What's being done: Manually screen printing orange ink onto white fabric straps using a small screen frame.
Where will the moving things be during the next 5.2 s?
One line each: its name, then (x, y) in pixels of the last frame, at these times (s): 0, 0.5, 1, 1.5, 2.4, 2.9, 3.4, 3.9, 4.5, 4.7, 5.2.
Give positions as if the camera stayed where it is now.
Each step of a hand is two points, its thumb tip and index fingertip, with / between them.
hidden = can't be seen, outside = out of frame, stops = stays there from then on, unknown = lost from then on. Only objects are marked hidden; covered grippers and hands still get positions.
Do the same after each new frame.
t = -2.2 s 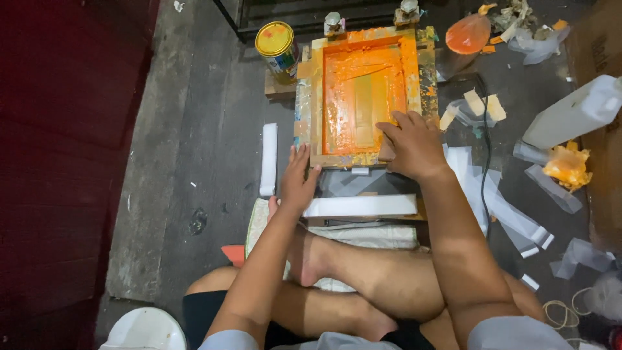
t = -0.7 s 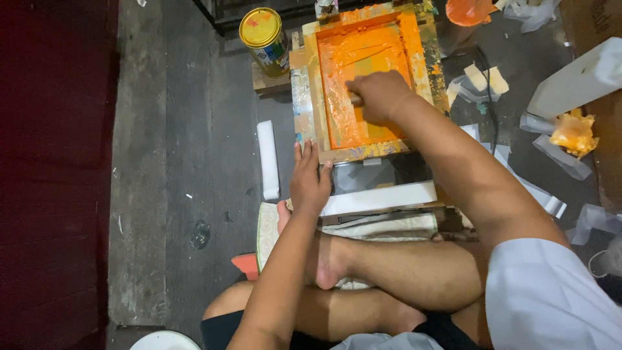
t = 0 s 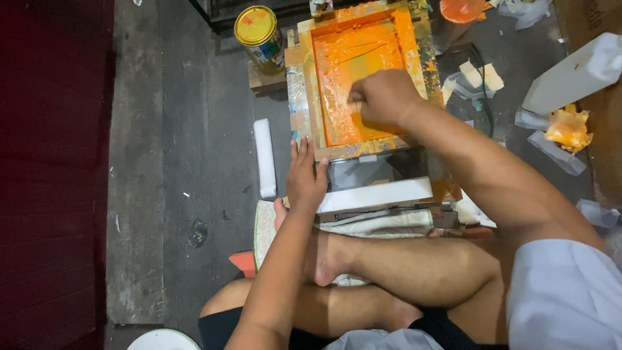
wooden squeegee: (367, 98) (356, 80) (367, 134) (353, 75) (365, 124) (354, 73) (363, 128) (356, 83) (363, 97) (365, 126) (353, 80)
right hand: (368, 103)/(359, 102) (353, 87)/(351, 72) (366, 144)/(368, 139) (347, 86)/(350, 78) (372, 135)/(371, 128) (357, 89)/(349, 66) (369, 138)/(368, 128) (358, 93)/(354, 78) (365, 110)/(353, 87) (368, 135)/(369, 128) (354, 91)/(347, 74)

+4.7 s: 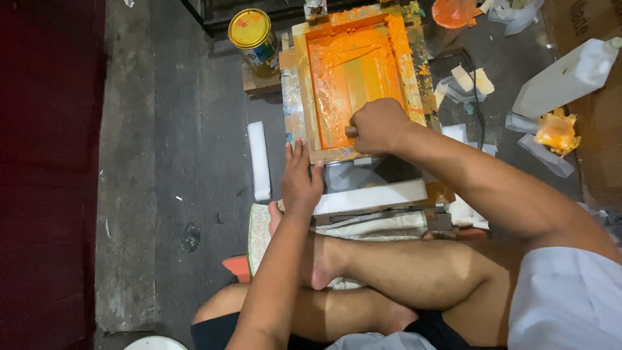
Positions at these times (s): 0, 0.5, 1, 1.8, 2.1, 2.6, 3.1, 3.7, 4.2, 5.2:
wooden squeegee: (361, 130) (348, 84) (354, 105) (350, 79) (354, 110) (355, 96) (350, 90) (355, 106) (349, 86) (350, 104)
right hand: (364, 139)/(365, 132) (349, 96)/(342, 79) (353, 115)/(347, 93) (350, 89)/(342, 67) (354, 126)/(343, 98) (355, 103)/(355, 100) (346, 102)/(340, 79) (357, 118)/(353, 110) (355, 98)/(349, 80) (354, 112)/(348, 102)

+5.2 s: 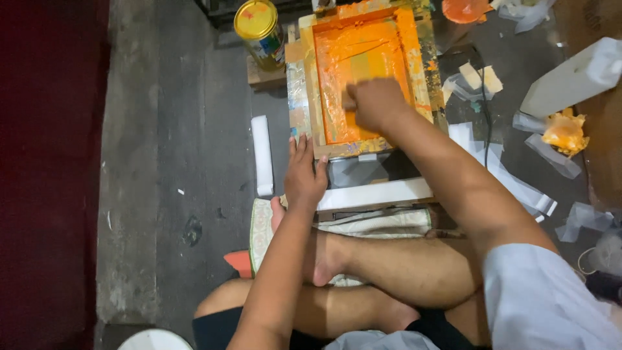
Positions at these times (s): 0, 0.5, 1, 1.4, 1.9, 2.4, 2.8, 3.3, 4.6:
wooden squeegee: (358, 100) (421, 127) (415, 127) (417, 127) (447, 86) (448, 73) (446, 89) (432, 106) (447, 135)
orange-inked wooden screen frame: (362, 80) (366, 83) (370, 88) (374, 86) (397, 70) (400, 63) (405, 74) (392, 85) (400, 99)
translucent white fabric strap: (367, 157) (367, 157) (367, 157) (367, 157) (367, 157) (368, 130) (377, 155) (387, 192) (377, 182)
left hand: (325, 157)/(311, 139) (325, 158)/(312, 139) (327, 161)/(313, 143) (322, 161)/(311, 141) (318, 161)/(315, 144) (369, 169)/(373, 149) (360, 190)/(368, 178) (342, 223)/(342, 211) (319, 203)/(311, 189)
right hand: (361, 108)/(355, 98) (428, 144)/(411, 111) (403, 150)/(402, 116) (408, 152)/(402, 124) (425, 121)/(442, 92) (423, 105)/(460, 66) (425, 122)/(451, 84) (415, 139)/(429, 102) (440, 171)/(438, 161)

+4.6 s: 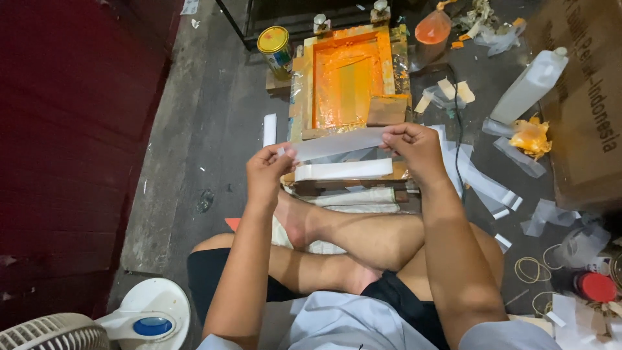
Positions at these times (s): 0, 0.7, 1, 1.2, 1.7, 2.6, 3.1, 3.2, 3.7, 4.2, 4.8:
translucent white fabric strap: (338, 145) (335, 142) (339, 142) (343, 141) (350, 135) (387, 132) (386, 138) (388, 138) (392, 132) (353, 132) (352, 134)
left hand: (291, 154)/(288, 146) (361, 140)/(354, 122) (364, 139)/(368, 126) (353, 137)/(358, 126) (317, 135)/(324, 124) (325, 137)/(336, 124) (347, 143)/(358, 135) (347, 145)/(357, 136) (330, 140)/(335, 127) (294, 139)/(300, 125) (306, 141)/(304, 148)
right hand: (387, 137)/(386, 131) (371, 143)/(372, 137) (370, 143)/(370, 137) (380, 141)/(379, 135) (399, 134)/(399, 127) (373, 132)/(359, 112) (354, 140)/(346, 116) (356, 140)/(344, 119) (374, 129)/(359, 110) (391, 120)/(376, 101) (392, 123)/(390, 116)

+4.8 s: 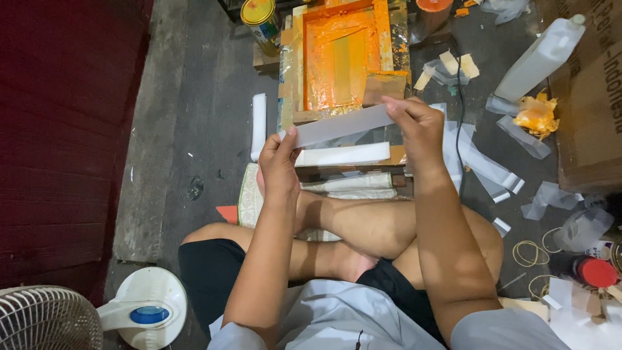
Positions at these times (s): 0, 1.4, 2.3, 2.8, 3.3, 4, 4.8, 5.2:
translucent white fabric strap: (338, 125) (345, 117) (340, 116) (332, 129) (343, 133) (337, 125) (363, 116) (357, 121)
left hand: (294, 128)/(293, 136) (289, 132)/(293, 127) (284, 127)/(273, 111) (350, 124)/(334, 94) (364, 118)/(367, 93) (327, 113)/(329, 94) (305, 115)/(314, 94) (306, 117)/(323, 94)
right hand: (387, 107)/(385, 98) (399, 101)/(396, 99) (399, 106)/(402, 98) (379, 118)/(381, 112) (369, 127)/(370, 119) (397, 114)/(401, 107) (427, 100)/(424, 92) (413, 110)/(388, 82)

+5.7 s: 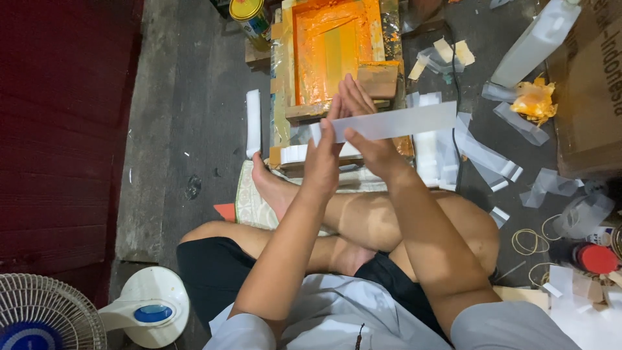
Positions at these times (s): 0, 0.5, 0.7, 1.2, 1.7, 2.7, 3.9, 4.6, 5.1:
translucent white fabric strap: (385, 124) (388, 119) (371, 118) (309, 133) (253, 145) (251, 114) (230, 115) (250, 124) (250, 124)
left hand: (323, 115)/(338, 96) (325, 120)/(335, 99) (312, 124)/(323, 103) (270, 134)/(279, 122) (232, 165)/(229, 156) (258, 144)/(258, 138) (249, 138)/(241, 126) (306, 170)/(301, 139) (301, 167)/(300, 147)
right hand: (344, 131)/(338, 85) (355, 112)/(339, 84) (367, 105)/(356, 75) (357, 112)/(349, 106) (281, 133)/(277, 126) (255, 85)/(251, 83) (229, 141)/(225, 128) (370, 145)/(369, 120) (377, 153)/(374, 137)

